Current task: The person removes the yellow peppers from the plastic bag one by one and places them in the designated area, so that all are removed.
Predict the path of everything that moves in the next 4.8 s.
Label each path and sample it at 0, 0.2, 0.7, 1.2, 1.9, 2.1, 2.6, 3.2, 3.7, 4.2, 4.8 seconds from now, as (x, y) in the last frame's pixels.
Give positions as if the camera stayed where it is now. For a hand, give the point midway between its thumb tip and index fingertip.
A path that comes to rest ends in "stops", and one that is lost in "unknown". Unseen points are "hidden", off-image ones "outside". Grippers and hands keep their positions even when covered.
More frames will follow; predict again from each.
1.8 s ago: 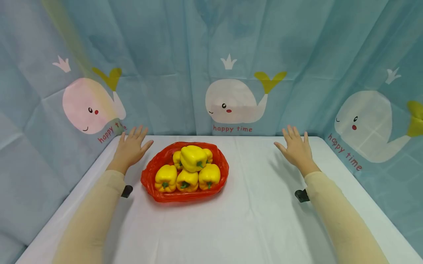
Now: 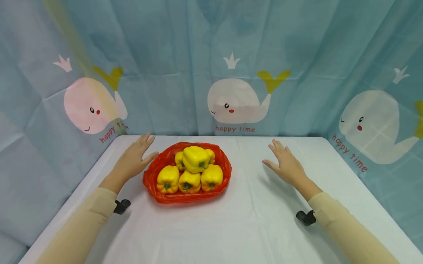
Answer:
left hand: (150, 146) (151, 148) (149, 150) (147, 152) (147, 156) (146, 157) (147, 159) stops
right hand: (263, 154) (261, 155) (250, 158) (240, 160) (225, 162) (220, 163) (212, 166) (204, 162) (197, 159) (194, 157) (196, 156)

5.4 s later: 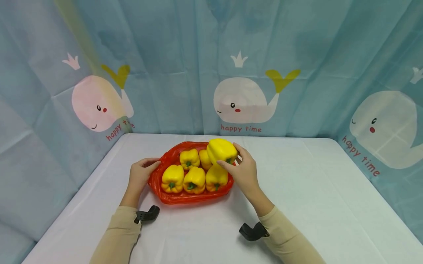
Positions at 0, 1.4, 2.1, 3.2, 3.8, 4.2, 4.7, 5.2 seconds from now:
yellow bell pepper: (222, 153) (267, 152) (270, 155) (270, 157) (266, 158) stops
right hand: (222, 152) (267, 152) (270, 153) (271, 156) (268, 157) (268, 157) (267, 157) (264, 153)

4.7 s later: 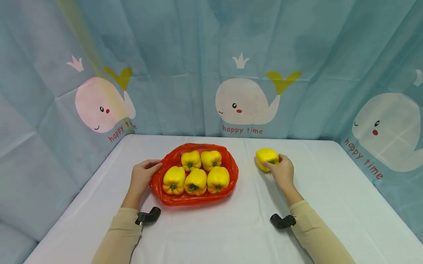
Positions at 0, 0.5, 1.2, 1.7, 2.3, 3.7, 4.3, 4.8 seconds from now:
right hand: (269, 159) (266, 155) (236, 164) (224, 169) (211, 175) stops

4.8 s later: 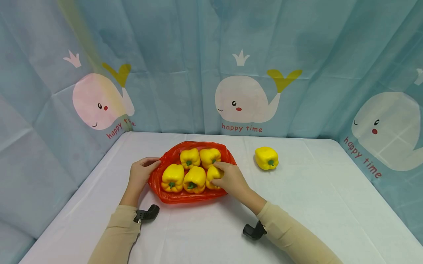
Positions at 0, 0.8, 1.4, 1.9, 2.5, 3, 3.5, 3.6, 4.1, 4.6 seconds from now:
yellow bell pepper: (216, 177) (222, 171) (235, 167) (249, 164) (265, 160) (276, 158) (286, 155) (288, 155) (296, 154) (300, 153)
right hand: (207, 173) (214, 167) (229, 162) (245, 160) (264, 154) (276, 152) (287, 150) (290, 150) (300, 147) (303, 146)

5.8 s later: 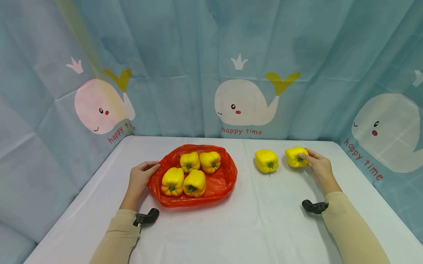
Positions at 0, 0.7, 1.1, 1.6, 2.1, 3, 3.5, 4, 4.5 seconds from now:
right hand: (300, 150) (305, 155) (305, 156) (304, 153) (305, 146) (264, 155) (244, 163) (225, 169) (208, 171)

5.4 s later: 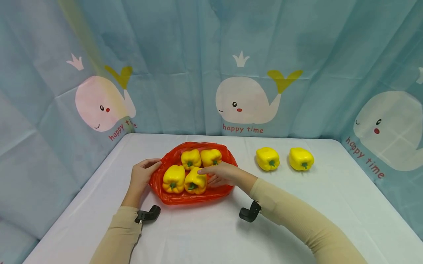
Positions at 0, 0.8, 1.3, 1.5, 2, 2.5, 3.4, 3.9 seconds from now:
yellow bell pepper: (196, 180) (196, 181) (196, 181) (196, 181) (198, 175) (212, 170) (251, 177) (265, 182)
right hand: (199, 174) (196, 176) (196, 176) (196, 175) (199, 170) (213, 166) (253, 175) (266, 180)

